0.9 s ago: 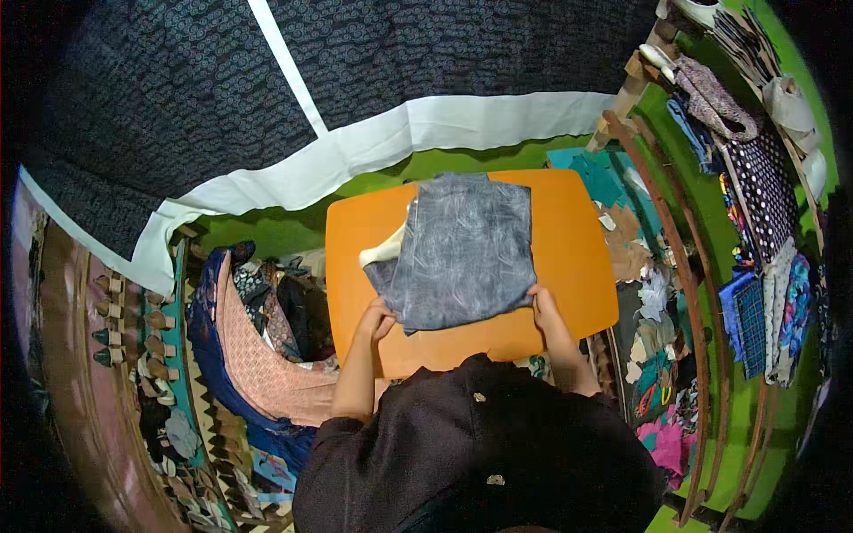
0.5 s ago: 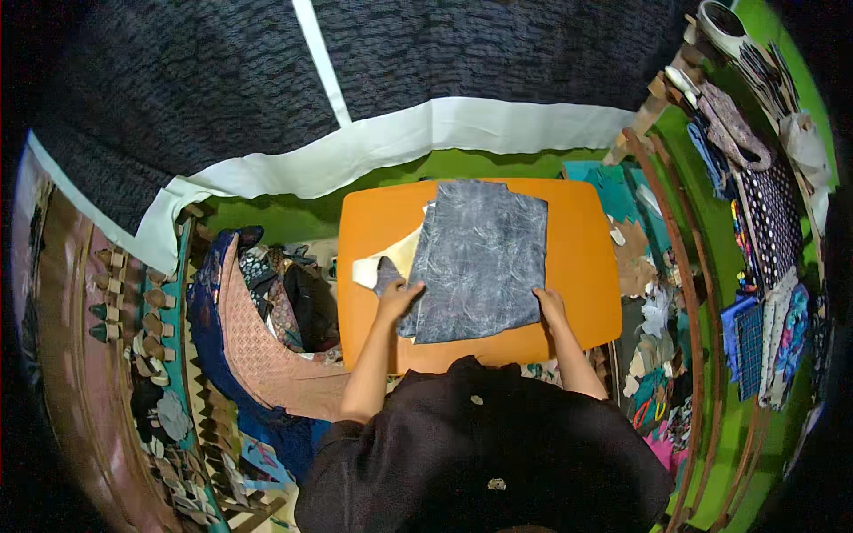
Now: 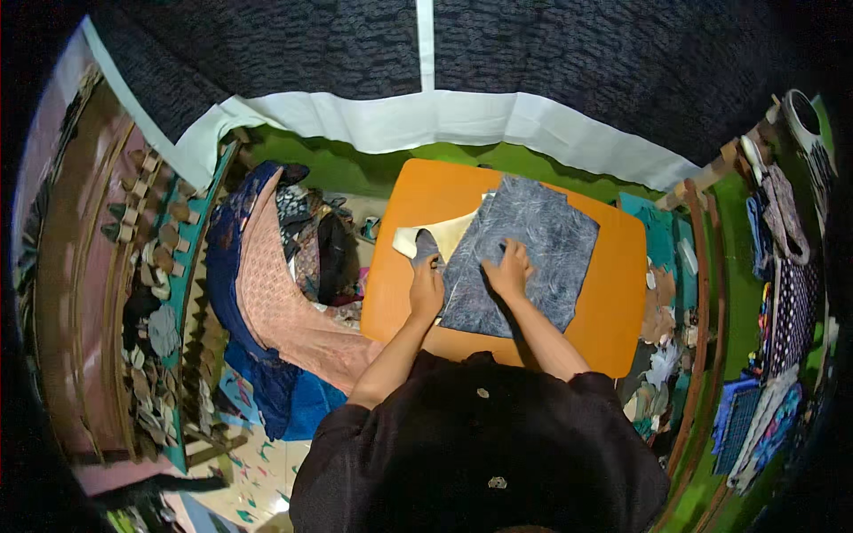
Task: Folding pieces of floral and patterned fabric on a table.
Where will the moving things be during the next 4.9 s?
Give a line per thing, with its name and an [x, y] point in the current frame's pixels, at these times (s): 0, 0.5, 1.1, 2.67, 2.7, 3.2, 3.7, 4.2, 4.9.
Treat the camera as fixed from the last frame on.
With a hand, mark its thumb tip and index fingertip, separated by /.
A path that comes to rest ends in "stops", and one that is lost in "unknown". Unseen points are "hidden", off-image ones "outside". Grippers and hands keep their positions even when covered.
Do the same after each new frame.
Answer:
gray patterned fabric: [516, 259] [521, 255] [528, 259] [525, 251] [525, 250] [523, 259] [557, 216] [516, 295] [548, 311]
left hand: [438, 272]/[434, 258] [436, 280]/[419, 260] [445, 259]/[434, 245] [472, 185]/[480, 186] [468, 176]/[477, 178] [487, 240]/[480, 235] [457, 221]/[461, 224] [459, 287]/[443, 266] [536, 267]/[542, 276]
right hand: [487, 264]/[509, 241] [476, 257]/[491, 241] [508, 264]/[507, 252] [583, 245]/[582, 238] [583, 241]/[583, 235] [566, 243]/[558, 248] [616, 253]/[607, 253] [551, 321]/[570, 318] [601, 324]/[583, 304]

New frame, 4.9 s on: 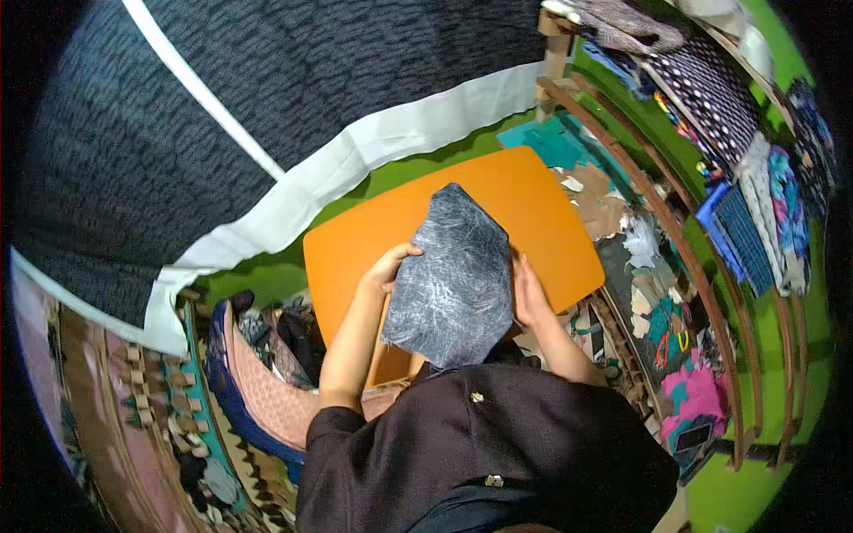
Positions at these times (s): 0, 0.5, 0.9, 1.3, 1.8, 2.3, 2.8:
gray patterned fabric: [450, 280] [574, 256] [694, 246] [781, 321] [797, 311] stops
left hand: [421, 253]/[436, 256] [516, 258]/[519, 228] [632, 236]/[632, 205] [748, 321]/[757, 290] [785, 336]/[800, 327] [749, 322]/[775, 320] [649, 292]/[660, 269]
right hand: [525, 257]/[505, 252] [600, 264]/[619, 233] [709, 261]/[734, 239] [767, 357]/[778, 354] [795, 305]/[802, 297] [787, 298]/[794, 284] [745, 294]/[758, 274]

